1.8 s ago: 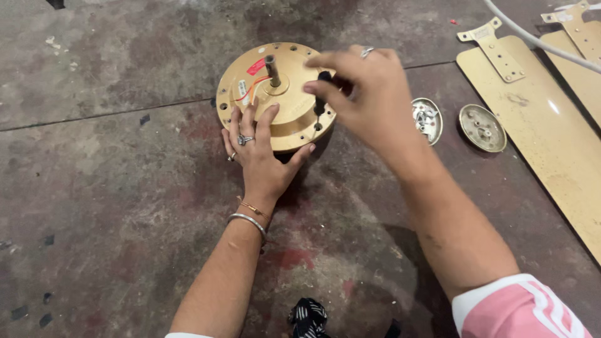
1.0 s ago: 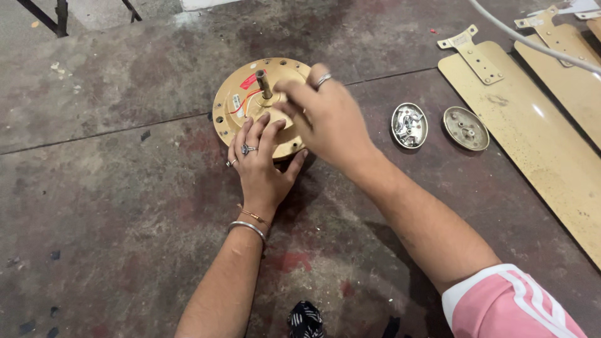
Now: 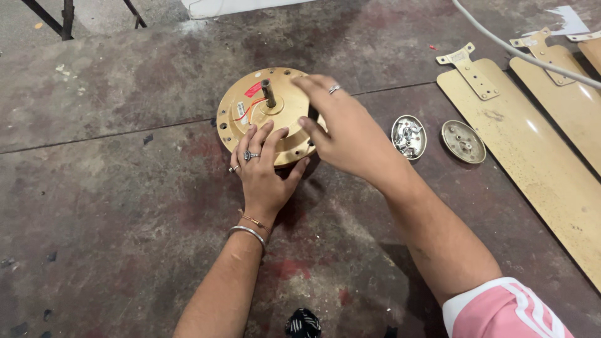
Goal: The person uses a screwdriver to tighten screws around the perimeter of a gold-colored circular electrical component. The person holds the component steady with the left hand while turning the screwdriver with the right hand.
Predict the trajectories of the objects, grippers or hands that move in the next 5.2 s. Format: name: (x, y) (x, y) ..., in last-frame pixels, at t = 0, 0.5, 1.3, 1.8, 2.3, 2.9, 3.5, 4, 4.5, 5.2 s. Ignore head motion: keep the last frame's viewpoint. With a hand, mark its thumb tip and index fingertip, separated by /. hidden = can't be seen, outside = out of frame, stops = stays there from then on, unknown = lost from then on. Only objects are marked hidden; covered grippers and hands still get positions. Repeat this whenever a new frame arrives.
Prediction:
black-handled screwdriver: (313, 113) (306, 107) (317, 110) (315, 112) (305, 123) (317, 115) (301, 119) (311, 113) (318, 111) (309, 117)
right hand: (302, 121)/(297, 81) (301, 112)/(297, 76) (305, 97)/(308, 70) (308, 109)/(301, 81) (303, 118)/(284, 96) (305, 95)/(306, 71) (299, 132)/(282, 93) (308, 102)/(291, 66) (307, 97)/(311, 63) (307, 107)/(290, 82)

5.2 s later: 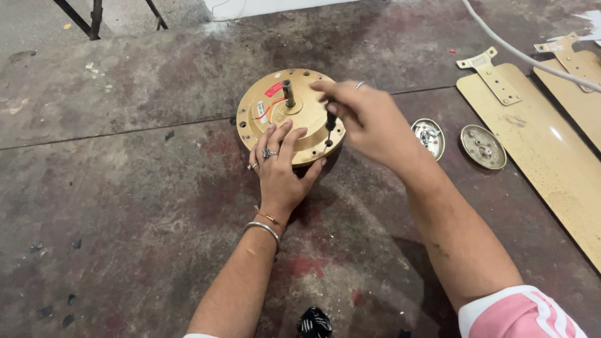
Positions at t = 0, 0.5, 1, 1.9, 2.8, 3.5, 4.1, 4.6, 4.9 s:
left hand: (322, 161)/(302, 133) (322, 161)/(302, 132) (322, 161)/(302, 132) (327, 116)/(323, 111) (320, 123)/(317, 97) (330, 127)/(318, 103) (319, 129)/(321, 99) (320, 134)/(324, 103) (310, 126)/(307, 94)
right hand: (330, 107)/(314, 83) (327, 100)/(326, 66) (320, 109)/(317, 78) (319, 119)/(310, 85) (321, 117)/(319, 90) (314, 115)/(333, 98) (315, 122)/(327, 92) (314, 122)/(340, 98) (333, 116)/(323, 88)

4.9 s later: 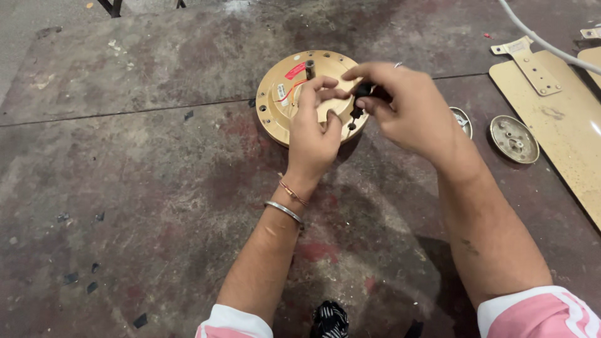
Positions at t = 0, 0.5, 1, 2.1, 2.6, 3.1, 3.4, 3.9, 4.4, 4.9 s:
black-handled screwdriver: (360, 104) (372, 99) (370, 94) (366, 86) (357, 98) (368, 94) (362, 98) (365, 96) (369, 93) (363, 98)
left hand: (333, 114)/(332, 80) (343, 150)/(338, 99) (340, 147)/(337, 97) (336, 149)/(332, 96) stops
right hand: (359, 104)/(350, 74) (366, 79)/(373, 61) (362, 86)/(372, 48) (359, 76)/(363, 48) (359, 96)/(347, 76) (364, 76)/(371, 67) (360, 92)/(351, 66) (356, 75)/(363, 63) (358, 75)/(363, 53) (346, 103)/(348, 65)

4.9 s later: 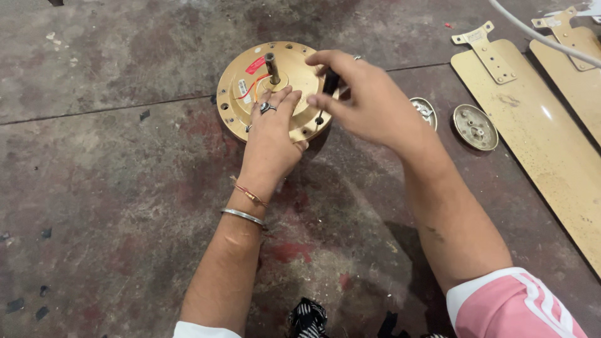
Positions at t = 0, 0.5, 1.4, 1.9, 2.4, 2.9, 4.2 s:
black-handled screwdriver: (328, 92) (336, 92) (328, 94) (332, 87) (326, 96) (332, 91) (318, 107)
left hand: (304, 143)/(297, 92) (305, 144)/(298, 92) (305, 142)/(297, 91) (305, 143)/(297, 90) (305, 145)/(298, 92) (306, 146)/(299, 93) (325, 120)/(320, 86)
right hand: (310, 98)/(310, 58) (328, 95)/(325, 62) (323, 94)/(318, 70) (329, 76)/(349, 70) (319, 87)/(329, 63) (323, 80)/(329, 48) (373, 177)/(377, 139)

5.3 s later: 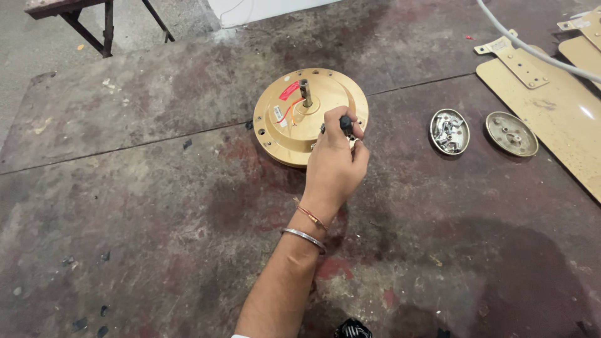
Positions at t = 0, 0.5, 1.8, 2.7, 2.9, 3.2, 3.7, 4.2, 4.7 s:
black-handled screwdriver: (347, 127) (349, 131) (354, 102) (358, 109) (345, 120) (324, 129) (307, 179) (316, 136) (316, 148)
left hand: (360, 143)/(349, 115) (349, 144)/(349, 118) (357, 147)/(325, 116) (358, 151)/(326, 122) (354, 152)/(323, 124) (340, 161)/(307, 135) (328, 196)/(296, 168) (324, 180)/(297, 143) (323, 183)/(295, 145)
right hand: (395, 174)/(400, 138) (386, 175)/(386, 138) (333, 92)/(352, 53) (340, 110)/(345, 75) (340, 117)/(330, 82) (327, 137)/(312, 104) (313, 175)/(292, 153) (315, 142)/(308, 98) (319, 150)/(305, 115)

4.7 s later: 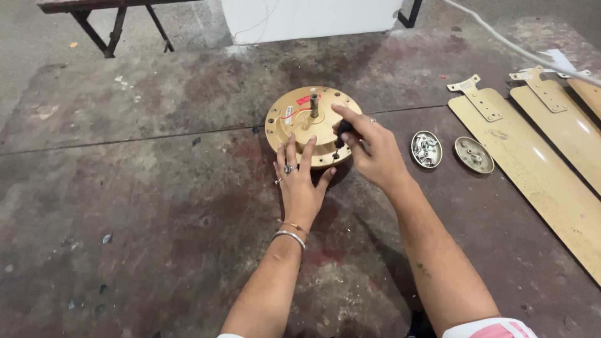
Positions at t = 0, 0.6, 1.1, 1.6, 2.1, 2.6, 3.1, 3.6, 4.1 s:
black-handled screwdriver: (341, 136) (349, 132) (346, 135) (353, 136) (356, 140) (356, 138) (350, 131) stops
right hand: (342, 138)/(335, 108) (344, 138)/(347, 111) (348, 140)/(343, 115) (350, 142)/(348, 113) (349, 140)/(347, 118) (351, 136)/(356, 116) (350, 129)/(347, 95) (349, 118)/(353, 93) (344, 127)/(341, 107)

